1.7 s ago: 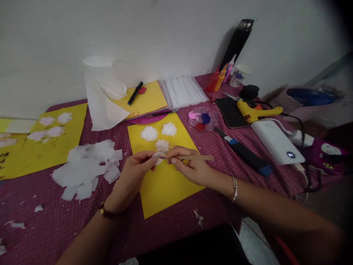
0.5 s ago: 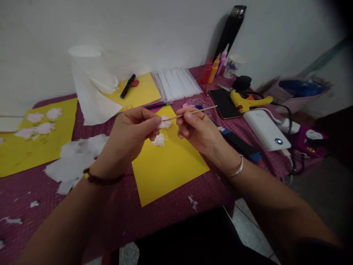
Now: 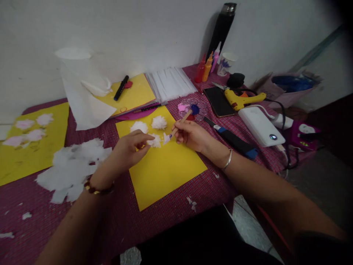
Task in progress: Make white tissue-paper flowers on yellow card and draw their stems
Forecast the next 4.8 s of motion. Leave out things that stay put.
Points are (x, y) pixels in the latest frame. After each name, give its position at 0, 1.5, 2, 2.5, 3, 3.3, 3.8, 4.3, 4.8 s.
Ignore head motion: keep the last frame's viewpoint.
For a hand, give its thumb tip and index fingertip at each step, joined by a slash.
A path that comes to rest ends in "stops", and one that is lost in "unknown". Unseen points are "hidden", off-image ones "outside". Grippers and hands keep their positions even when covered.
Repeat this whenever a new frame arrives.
wooden stick tool with purple tip: (180, 124) (176, 132) (176, 130) (177, 133) (176, 147) (172, 148) (176, 141) stops
small white tissue square: (167, 138) (154, 140) hidden hidden hidden hidden hidden hidden hidden
small white tissue square: (107, 186) (107, 186) (107, 186) (106, 170) (146, 151) (145, 153) (148, 155) (146, 155) (145, 159)
left hand: (150, 145)/(155, 140) (154, 135)/(154, 139) (101, 171)/(102, 174) (108, 172)/(107, 178) (153, 155)/(151, 155) (153, 157)/(151, 156) (147, 157)/(149, 152) (144, 153)/(151, 153) (136, 150)/(151, 153)
right hand: (174, 122)/(175, 129) (166, 136)/(164, 139) (167, 133)/(167, 136) (165, 138)/(166, 139) (163, 153)/(155, 153) (160, 154)/(153, 154) (162, 146)/(159, 147) (160, 149)/(161, 146) (160, 149)/(156, 154)

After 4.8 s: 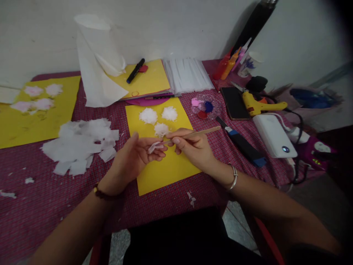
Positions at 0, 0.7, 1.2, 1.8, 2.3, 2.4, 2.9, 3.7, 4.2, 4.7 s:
wooden stick tool with purple tip: (190, 135) (190, 132) (185, 134) (183, 134) (193, 120) (193, 123) (184, 131) (191, 122) (188, 125) (191, 133)
small white tissue square: (156, 147) (159, 148) (166, 150) (173, 156) (172, 134) (169, 134) (163, 131) hidden hidden hidden
small white tissue square: (108, 154) (108, 154) (108, 154) (108, 154) (108, 154) (108, 154) (108, 154) (108, 154) (107, 154) (133, 140)
left hand: (148, 136)/(161, 142) (160, 147)/(163, 142) (163, 156)/(168, 151) (159, 152)/(163, 149) (162, 132)/(163, 137) (162, 130)/(163, 134) (164, 129)/(163, 132) (151, 121)/(158, 117) (106, 163)/(107, 158) (129, 145)/(131, 151)
right hand: (173, 140)/(167, 144) (173, 137)/(169, 139) (171, 138)/(166, 142) (179, 138)/(177, 143) (183, 125)/(182, 126) (180, 127)/(180, 128) (173, 133)/(169, 135) (180, 124)/(179, 127) (175, 129)/(176, 132) (178, 134)/(176, 136)

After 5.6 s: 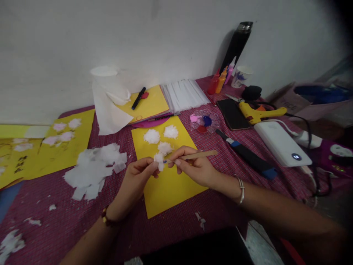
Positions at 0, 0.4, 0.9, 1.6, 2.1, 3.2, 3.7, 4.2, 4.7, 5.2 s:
wooden stick tool with purple tip: (191, 156) (187, 157) (184, 154) (187, 145) (192, 136) (181, 148) (192, 139) (188, 155) (184, 157) (186, 157)
small white tissue square: (159, 161) (156, 164) (156, 164) (174, 158) (180, 154) (164, 149) hidden hidden hidden hidden
small white tissue square: hidden hidden hidden (152, 166) hidden (136, 179) (138, 178) (148, 165) (160, 163) (157, 165)
left hand: (157, 163)/(158, 173) (157, 164)/(156, 165) (158, 167)/(156, 168) (150, 169)/(147, 172) (165, 160)/(168, 155) (163, 146)/(165, 147) (138, 180)/(139, 174) (148, 163)/(142, 164) (160, 166)/(157, 162) (153, 161)/(155, 162)
right hand: (174, 161)/(172, 161) (172, 161)/(169, 162) (172, 160)/(168, 159) (180, 145)/(178, 151) (181, 143)/(182, 147) (171, 152)/(166, 155) (179, 144)/(179, 147) (173, 160)/(170, 160) (170, 162)/(165, 162) (171, 163)/(165, 162)

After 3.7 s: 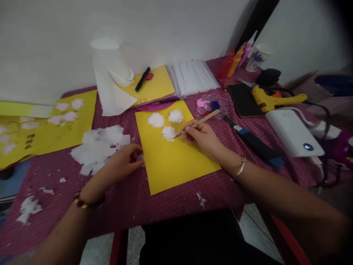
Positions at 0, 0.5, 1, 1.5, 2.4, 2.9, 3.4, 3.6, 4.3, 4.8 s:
wooden stick tool with purple tip: (197, 123) (194, 137) (189, 140) (191, 140) (188, 136) (206, 122) (201, 116) (200, 121) (189, 127) (190, 124)
small white tissue square: (141, 159) (152, 146) (163, 145) (161, 145) (164, 150) (200, 126) (184, 130) (177, 130) (172, 131) (172, 132)
left hand: (141, 162)/(142, 156) (151, 144)/(146, 145) (163, 148)/(161, 144) (157, 142)/(159, 143) (163, 150)/(161, 152) (188, 132)/(198, 129) (171, 144)/(172, 144) (168, 136)/(169, 138) (168, 133)/(167, 135) (166, 132)/(168, 135)
right hand: (184, 127)/(184, 130) (178, 141)/(174, 142) (174, 144)/(169, 144) (175, 145)/(169, 144) (175, 144)/(170, 141) (196, 115)/(198, 122) (189, 119)/(190, 123) (184, 125)/(184, 127) (178, 132)/(177, 136) (180, 127)/(181, 130)

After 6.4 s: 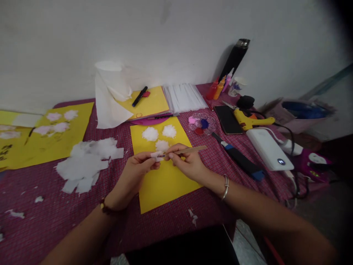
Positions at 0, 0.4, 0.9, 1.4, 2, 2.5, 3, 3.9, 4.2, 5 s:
wooden stick tool with purple tip: (183, 151) (186, 168) (192, 160) (201, 147) (202, 147) (199, 153) (198, 149) (198, 150) (194, 155) (189, 158)
small white tissue square: (157, 156) (157, 165) (169, 169) (169, 169) (169, 169) (169, 169) (169, 169) (169, 168) (160, 165) (158, 161)
left hand: (159, 159)/(159, 156) (152, 159)/(154, 168) (156, 163)/(156, 164) (165, 167)/(167, 169) (164, 162)/(166, 166) (156, 161)/(154, 164) (165, 169)/(167, 170) (163, 168)/(163, 170) (160, 167)/(156, 168) (156, 158)/(152, 154)
right hand: (170, 155)/(167, 156) (172, 167)/(163, 169) (176, 160)/(169, 162) (184, 149)/(179, 149) (184, 149)/(179, 149) (182, 153)/(176, 155) (182, 151)/(177, 152) (183, 152)/(177, 153) (178, 158)/(172, 161) (174, 161)/(168, 162)

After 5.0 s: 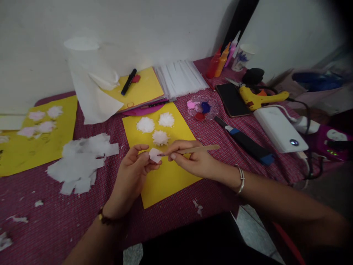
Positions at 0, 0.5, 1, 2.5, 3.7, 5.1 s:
wooden stick tool with purple tip: (189, 150) (189, 151) (188, 152) (178, 144) (180, 134) (182, 134)
small white tissue square: (155, 155) (155, 154) (157, 155) (172, 168) (161, 137) hidden
left hand: (152, 153)/(148, 148) (157, 155)/(154, 154) (156, 155)/(155, 154) (163, 173)/(167, 163) (159, 138)/(157, 141) (106, 157)/(111, 153)
right hand: (172, 155)/(165, 157) (172, 156)/(165, 158) (171, 155)/(164, 157) (171, 145)/(175, 152) (171, 137)/(168, 139) (172, 139)/(172, 142)

